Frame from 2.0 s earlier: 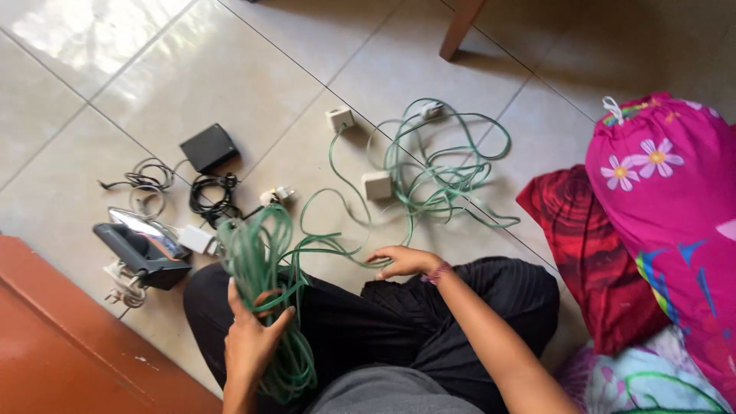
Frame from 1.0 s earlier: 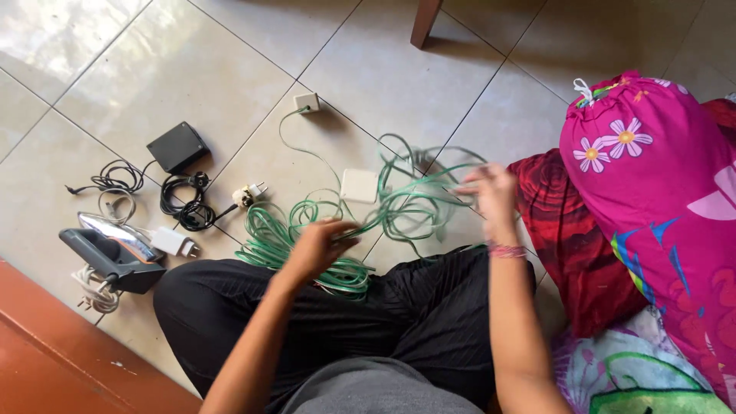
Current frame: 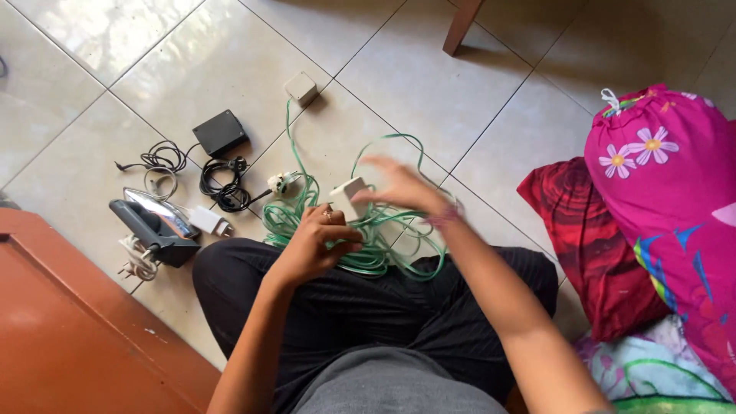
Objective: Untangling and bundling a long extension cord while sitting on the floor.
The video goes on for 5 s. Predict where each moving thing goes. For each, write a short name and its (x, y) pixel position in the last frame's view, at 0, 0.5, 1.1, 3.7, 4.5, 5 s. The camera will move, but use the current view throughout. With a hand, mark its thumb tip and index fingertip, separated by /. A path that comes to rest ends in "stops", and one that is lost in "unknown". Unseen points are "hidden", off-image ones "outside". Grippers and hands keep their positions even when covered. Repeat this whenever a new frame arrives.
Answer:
loose green extension cord: (391, 213) (394, 218) (387, 222) hidden (386, 156) (466, 154)
left hand: (355, 252)/(356, 242) (343, 249)/(335, 240) (366, 217)/(361, 211) (478, 237)/(482, 169) (294, 97)/(300, 99) (355, 91)/(342, 103)
right hand: (372, 189)/(372, 159) (384, 181)/(393, 177) (412, 214)/(393, 182) unknown

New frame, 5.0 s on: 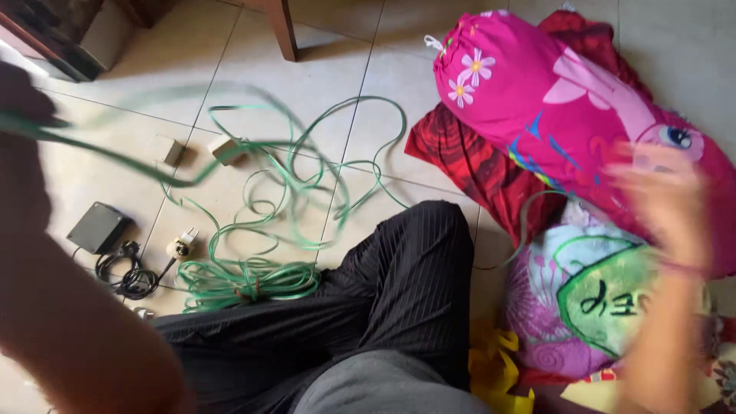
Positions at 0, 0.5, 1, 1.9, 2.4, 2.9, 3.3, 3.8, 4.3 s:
coiled green extension cord: (247, 284) (247, 284) (247, 284) (247, 284) (247, 284) (247, 284) (247, 284) (244, 286) (264, 269)
loose green extension cord: (282, 167) (250, 249) (385, 262) (395, 286) (363, 296) (357, 271) (382, 227) (433, 247) (468, 246)
right hand: (606, 186)/(599, 173) (385, 189)/(386, 186) (593, 299)/(578, 262) unknown

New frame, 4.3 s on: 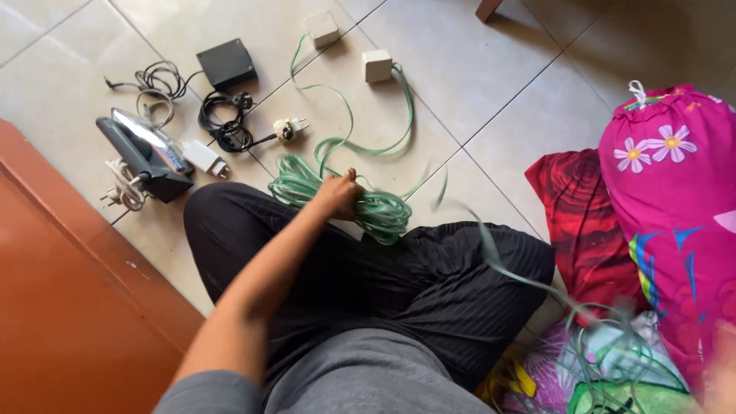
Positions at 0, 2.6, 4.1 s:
coiled green extension cord: (340, 198) (346, 187) (373, 211)
loose green extension cord: (552, 299) (570, 314) (572, 341)
brown tie strip: hidden (344, 194) (378, 215)
left hand: (352, 207)/(358, 188) (345, 224)/(358, 161) (383, 239)/(358, 160)
right hand: (658, 303)/(695, 289) (657, 333)/(671, 351) (400, 220)/(401, 214)

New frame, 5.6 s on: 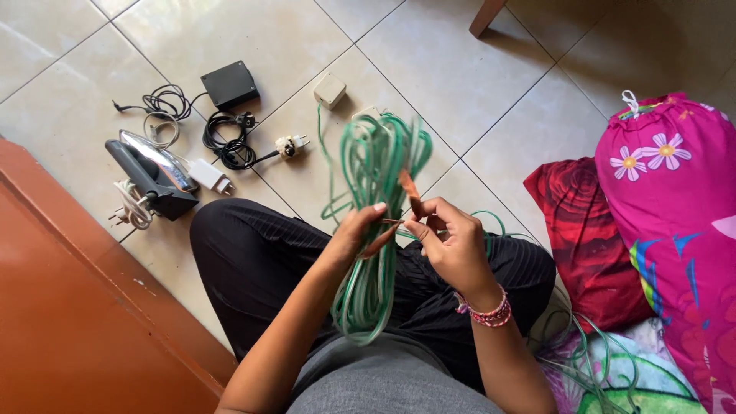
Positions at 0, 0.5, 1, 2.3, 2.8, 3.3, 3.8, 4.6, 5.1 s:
coiled green extension cord: (375, 221) (350, 213) (336, 206) (280, 79) (382, 168) (392, 205) (382, 201) (363, 212) (363, 213)
brown tie strip: (397, 221) (367, 213) (346, 200) hidden (391, 177) (396, 209) (403, 214) (386, 216) (382, 222)
left hand: (380, 208)/(388, 228) (348, 231)/(372, 213) (320, 200)/(351, 180) (298, 74)/(296, 79) (366, 151)/(402, 157) (390, 190)/(388, 152) (397, 205)/(401, 183) (371, 228)/(397, 188) (372, 229)/(389, 196)
right hand: (410, 220)/(414, 218) (377, 288)/(381, 279) (379, 308)/(372, 278) unknown

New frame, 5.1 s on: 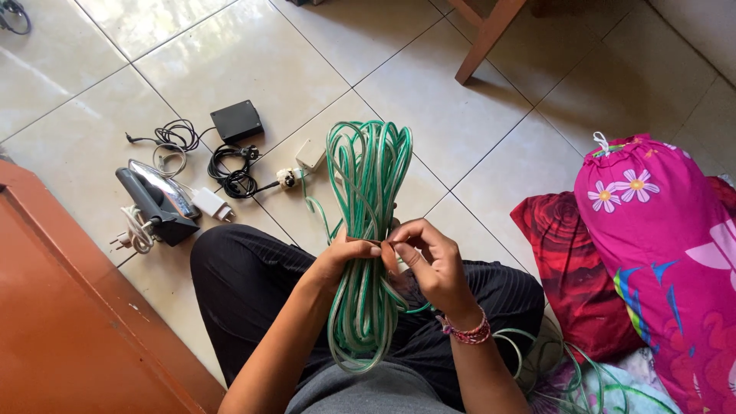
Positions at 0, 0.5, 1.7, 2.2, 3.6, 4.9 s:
coiled green extension cord: (366, 236) (358, 237) (361, 235) (371, 242) (374, 249) (362, 227)
brown tie strip: (384, 244) (387, 235) (364, 246) (382, 244) (385, 237) (375, 218)
left hand: (375, 250)/(391, 221) (362, 237)/(387, 225) (371, 255)/(378, 236) (382, 270)/(396, 238) (392, 266)/(372, 209) (370, 224)/(376, 243)
right hand: (397, 245)/(396, 244) (418, 233)/(413, 230) (393, 252)/(390, 233) (413, 233)/(409, 231) (391, 239)/(394, 237) (383, 222)/(382, 214)

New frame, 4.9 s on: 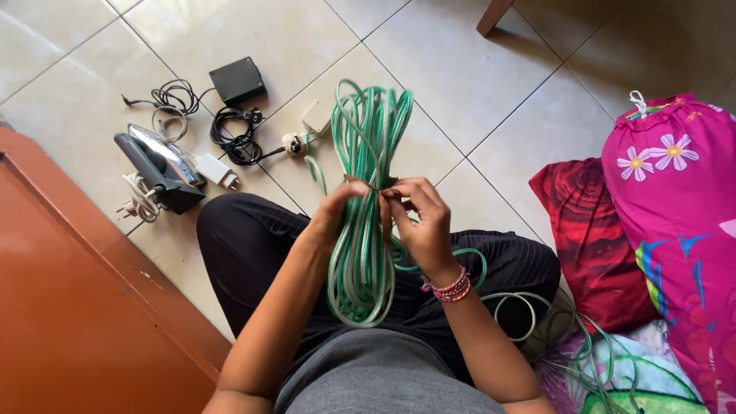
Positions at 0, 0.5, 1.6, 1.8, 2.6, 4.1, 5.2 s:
coiled green extension cord: (366, 201) (367, 216) (423, 232) (436, 228) (466, 224) (427, 184) (405, 190)
brown tie strip: (379, 192) (378, 248) (395, 302) (401, 301) (439, 266) (419, 223) (409, 212)
left hand: (374, 199)/(380, 219) (382, 204)/(385, 207) (422, 283)/(419, 266) (420, 292)/(418, 266) (412, 266)/(408, 267) (415, 234)/(397, 219) (394, 214)/(383, 221)
right hand: (388, 197)/(387, 188) (393, 259)/(393, 252) (416, 222)/(405, 222) (432, 216)/(421, 211) (475, 199)/(461, 184) (428, 233)/(441, 238) (448, 229)/(447, 223)

